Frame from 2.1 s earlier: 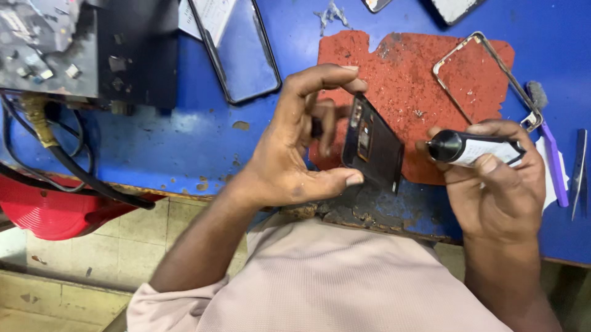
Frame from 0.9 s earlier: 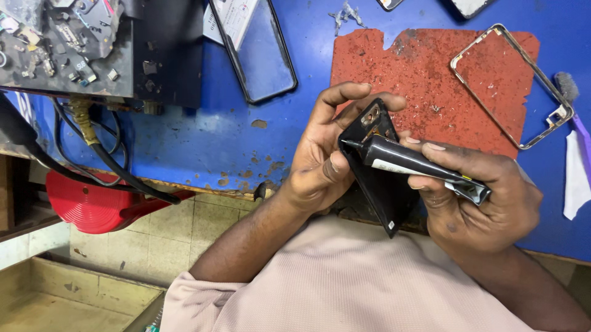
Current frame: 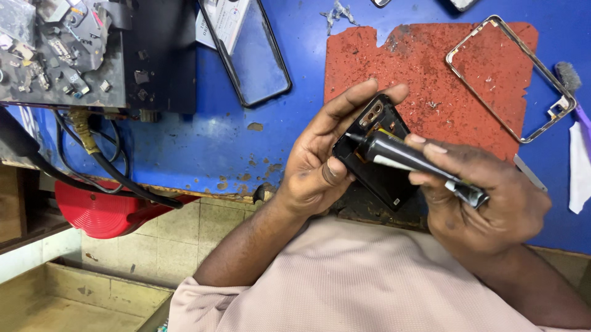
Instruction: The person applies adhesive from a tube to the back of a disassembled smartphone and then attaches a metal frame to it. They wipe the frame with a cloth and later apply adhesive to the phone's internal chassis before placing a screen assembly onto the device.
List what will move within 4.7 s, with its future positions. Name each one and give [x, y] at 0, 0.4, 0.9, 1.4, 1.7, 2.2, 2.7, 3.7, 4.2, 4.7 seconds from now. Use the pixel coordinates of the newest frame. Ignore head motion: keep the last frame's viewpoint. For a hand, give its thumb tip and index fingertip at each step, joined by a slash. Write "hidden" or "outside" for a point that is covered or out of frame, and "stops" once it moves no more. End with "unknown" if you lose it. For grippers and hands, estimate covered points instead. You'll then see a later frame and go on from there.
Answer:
phone back cover, black inside and gold outside: [380, 157] [380, 153] [385, 159] [391, 157] [393, 156] [393, 154] [386, 153] [370, 138] [348, 127] [333, 121]
black adhesive tube with white label: [420, 165] [412, 173] [430, 162] [439, 152] [456, 143] [457, 141] [456, 147] [457, 152] [458, 156] [460, 160]
left hand: [339, 165]/[366, 89] [337, 164]/[364, 89] [341, 166]/[366, 91] [343, 169]/[366, 90] [344, 169]/[366, 91] [345, 169]/[367, 92] [337, 164]/[357, 90] [312, 153]/[327, 74] [287, 149]/[297, 66] [274, 143]/[273, 66]
right hand: [414, 173]/[443, 156] [410, 170]/[440, 154] [429, 165]/[462, 147] [435, 157]/[470, 142] [445, 153]/[479, 136] [446, 149]/[484, 133] [447, 153]/[483, 138] [447, 156]/[482, 146] [451, 158]/[481, 149] [452, 160]/[481, 148]

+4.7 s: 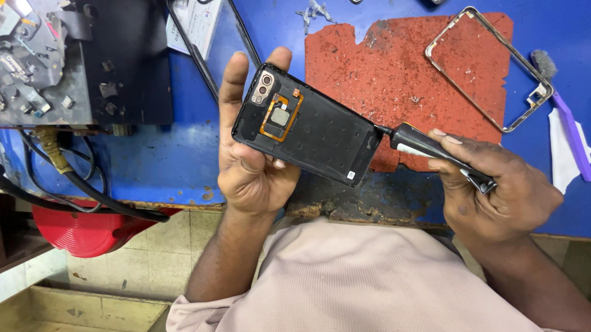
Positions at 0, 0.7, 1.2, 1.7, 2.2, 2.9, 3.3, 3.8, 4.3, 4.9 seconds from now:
phone back cover, black inside and gold outside: [307, 126] [302, 120] [298, 117] [296, 114] [293, 112] [293, 113] [295, 116] [298, 124] [299, 130] [302, 141]
black adhesive tube with white label: [439, 156] [438, 160] [424, 168] [414, 178] [403, 187] [403, 191] [394, 192] [385, 191] [378, 194] [370, 193]
left hand: [246, 154]/[242, 74] [241, 151]/[233, 72] [238, 149]/[228, 70] [238, 147]/[226, 71] [233, 146]/[224, 71] [233, 144]/[223, 70] [234, 146]/[227, 70] [238, 154]/[235, 71] [238, 160]/[241, 71] [240, 169]/[252, 66]
right hand: [432, 156]/[459, 143] [430, 161]/[453, 146] [418, 170]/[437, 154] [409, 180]/[429, 167] [400, 191]/[415, 176] [399, 192]/[417, 180] [389, 193]/[407, 180] [384, 191]/[397, 179] [372, 196]/[390, 179] [365, 194]/[379, 179]

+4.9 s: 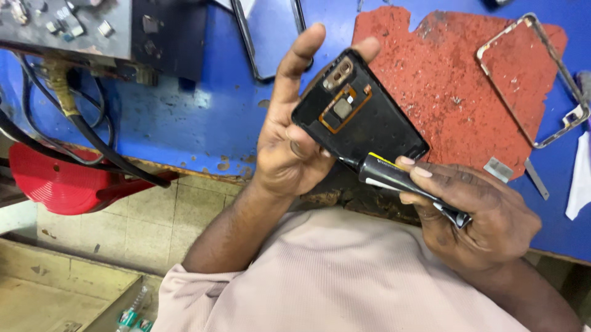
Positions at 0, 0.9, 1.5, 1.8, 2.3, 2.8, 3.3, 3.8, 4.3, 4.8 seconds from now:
phone back cover, black inside and gold outside: [360, 120] [368, 134] [370, 143] [369, 144] [370, 145] [371, 144] [374, 144] [370, 137] [367, 128] [356, 119]
black adhesive tube with white label: [411, 186] [409, 183] [401, 177] [399, 170] [419, 156] [409, 162] [447, 133] [455, 127] [455, 132] [455, 140]
left hand: [296, 139]/[312, 32] [307, 149]/[330, 36] [312, 154]/[355, 81] [313, 151]/[356, 81] [317, 153]/[349, 68] [319, 153]/[349, 68] [320, 156]/[345, 67] [315, 153]/[337, 56] [306, 146]/[323, 45] [293, 140]/[302, 44]
right hand: [403, 187]/[425, 172] [399, 184]/[426, 166] [393, 178]/[413, 157] [395, 172]/[415, 151] [412, 154]/[450, 142] [415, 161]/[437, 142] [435, 138]/[481, 124] [440, 132]/[484, 120] [444, 137]/[485, 127] [444, 142]/[482, 133]

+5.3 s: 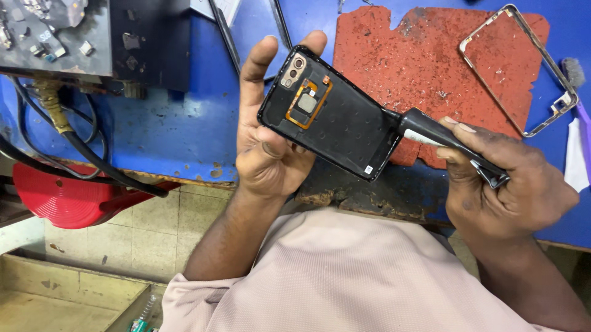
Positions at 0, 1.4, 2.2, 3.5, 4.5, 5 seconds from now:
phone back cover, black inside and gold outside: [331, 114] [321, 103] [318, 96] [248, 151] [221, 167] [316, 157]
black adhesive tube with white label: [450, 145] [449, 160] [487, 175] [329, 84] [274, 117] [268, 117]
left hand: [267, 139]/[269, 53] [259, 128]/[252, 50] [257, 125]/[248, 49] [176, 184]/[175, 107] [144, 201]/[145, 123] [242, 180]/[252, 86]
right hand: [439, 146]/[477, 141] [439, 162]/[467, 150] [490, 175]/[502, 161] [346, 97]/[328, 48] [318, 114]/[318, 94] [404, 125]/[382, 140]

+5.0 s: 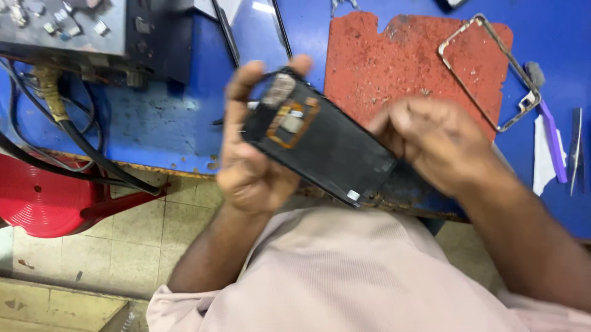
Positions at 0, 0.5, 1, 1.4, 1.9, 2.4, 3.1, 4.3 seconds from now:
phone back cover, black inside and gold outside: [320, 136] [436, 150] [513, 119] outside outside outside [554, 83] [418, 99]
thin metal phone frame: [489, 73] [489, 73] [489, 73] [489, 73] [497, 66] [471, 87] [437, 103] hidden
small black tube cap: hidden [365, 134] [309, 111] [270, 95] [229, 78] stops
left hand: [252, 156]/[257, 71] [366, 141]/[382, 72] [202, 80]/[215, 67] [336, 58]/[349, 51] [446, 38]/[447, 36] [451, 32]/[450, 34] [368, 72]/[381, 20] [343, 78]/[401, 37]
right hand: [396, 112]/[376, 128] [518, 160]/[423, 141] [573, 162]/[497, 134] outside outside outside/[590, 140] outside/[520, 103] [406, 154]/[435, 105]

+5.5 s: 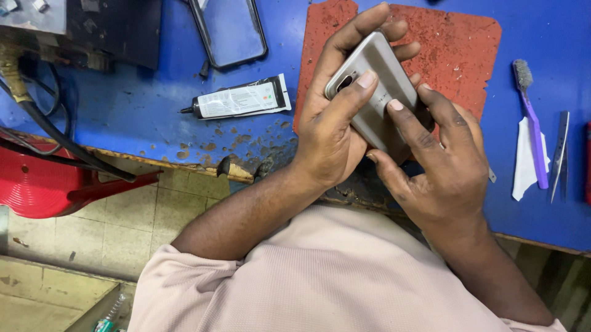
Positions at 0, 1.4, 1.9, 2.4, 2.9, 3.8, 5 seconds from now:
phone back cover, black inside and gold outside: [380, 97] [395, 109] [400, 119] [400, 118] [388, 100] [371, 83] [400, 88]
right hand: [371, 156]/[393, 101] [444, 142]/[459, 133] [438, 140]/[458, 127] [442, 141]/[462, 123] [439, 138]/[452, 124] [407, 148]/[450, 88] [469, 120]/[410, 113]

